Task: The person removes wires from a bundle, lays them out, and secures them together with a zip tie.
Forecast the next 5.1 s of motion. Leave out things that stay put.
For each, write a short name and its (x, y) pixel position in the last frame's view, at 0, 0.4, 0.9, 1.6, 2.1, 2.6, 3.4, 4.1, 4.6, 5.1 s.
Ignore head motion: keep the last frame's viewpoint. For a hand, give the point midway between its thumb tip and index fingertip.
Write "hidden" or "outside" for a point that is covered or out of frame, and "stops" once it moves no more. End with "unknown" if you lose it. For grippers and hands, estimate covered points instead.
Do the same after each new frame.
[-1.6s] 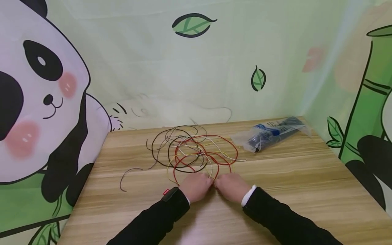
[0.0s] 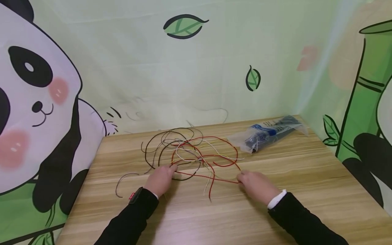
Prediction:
red wire: (200, 176) (201, 173) (198, 173) (181, 181) (188, 189) (196, 208) (200, 210) stops
left hand: (174, 167) (171, 164) (160, 166) (109, 172) (117, 185) (128, 207) (146, 205) (166, 200) (202, 190) (208, 169)
right hand: (234, 180) (242, 176) (242, 174) (245, 175) (257, 173) (262, 188) (260, 189) (250, 188) (228, 183) (220, 175)

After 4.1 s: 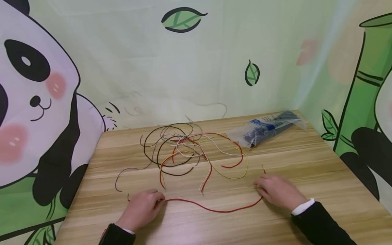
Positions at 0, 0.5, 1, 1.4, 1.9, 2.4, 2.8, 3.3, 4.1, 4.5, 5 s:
yellow wire: (197, 144) (197, 144) (198, 145) (198, 146) (198, 147) (197, 153) (190, 152) (190, 149) (200, 156) (193, 171) (192, 181)
left hand: (166, 195) (201, 184) (207, 164) (209, 166) (206, 165) (193, 157) (184, 151) (174, 146) (144, 156) (127, 171) (130, 180)
right hand: (248, 183) (227, 178) (219, 170) (219, 168) (219, 168) (222, 167) (225, 166) (236, 161) (254, 154) (258, 163) (258, 169)

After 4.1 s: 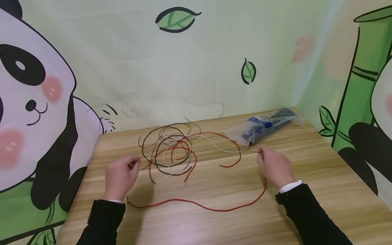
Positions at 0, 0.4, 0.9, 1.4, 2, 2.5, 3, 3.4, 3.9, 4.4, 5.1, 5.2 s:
yellow wire: (197, 156) (191, 171) (190, 181) (194, 206) (194, 211) (194, 211) (192, 213) (192, 213) (194, 211) (193, 203) (192, 192) (192, 191)
left hand: (142, 157) (125, 172) (128, 181) (143, 195) (146, 200) (147, 197) (149, 191) (168, 193) (187, 207) (185, 197) (182, 192) (182, 192)
right hand: (251, 152) (256, 161) (256, 167) (262, 172) (257, 176) (254, 176) (247, 173) (230, 187) (231, 192) (229, 193) (230, 190) (230, 188)

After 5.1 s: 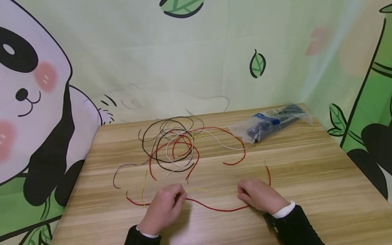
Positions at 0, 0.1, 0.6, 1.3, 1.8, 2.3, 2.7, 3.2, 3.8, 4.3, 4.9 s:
yellow wire: (194, 191) (194, 190) (194, 194) (195, 200) (194, 202) (197, 204) (197, 204) (189, 203) stops
red wire: (175, 142) (175, 142) (175, 142) (175, 142) (175, 142) (175, 142) (175, 142) (175, 142) (175, 142) (178, 144) (191, 149)
left hand: (184, 191) (184, 191) (184, 197) (182, 203) (184, 202) (188, 200) (191, 198) (181, 180) (186, 178) (188, 176) (199, 179)
right hand: (234, 190) (233, 188) (234, 177) (246, 165) (250, 165) (248, 176) (246, 172) (233, 171) (209, 179) (204, 180) (200, 180)

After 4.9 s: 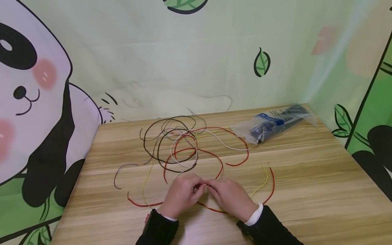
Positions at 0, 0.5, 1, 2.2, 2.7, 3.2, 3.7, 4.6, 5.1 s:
red wire: (194, 149) (194, 149) (199, 176) (195, 183) (189, 181) (187, 185) (192, 193) (191, 216) (192, 219)
left hand: (202, 181) (203, 182) (186, 172) (181, 169) (156, 169) (143, 177) (147, 176) (146, 198) (164, 193)
right hand: (202, 181) (203, 183) (209, 176) (206, 181) (214, 177) (226, 172) (235, 172) (230, 193) (221, 189)

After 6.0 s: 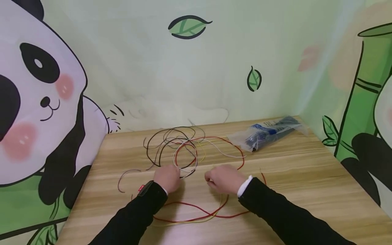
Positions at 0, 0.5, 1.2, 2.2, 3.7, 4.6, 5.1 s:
white wire: (186, 167) (187, 170) (187, 170) (194, 199) (188, 220) stops
left hand: (176, 174) (180, 173) (172, 175) (152, 194) (150, 202) (151, 200) (154, 190)
right hand: (207, 178) (188, 172) (200, 173) (229, 185) (220, 201) (221, 200) (221, 194)

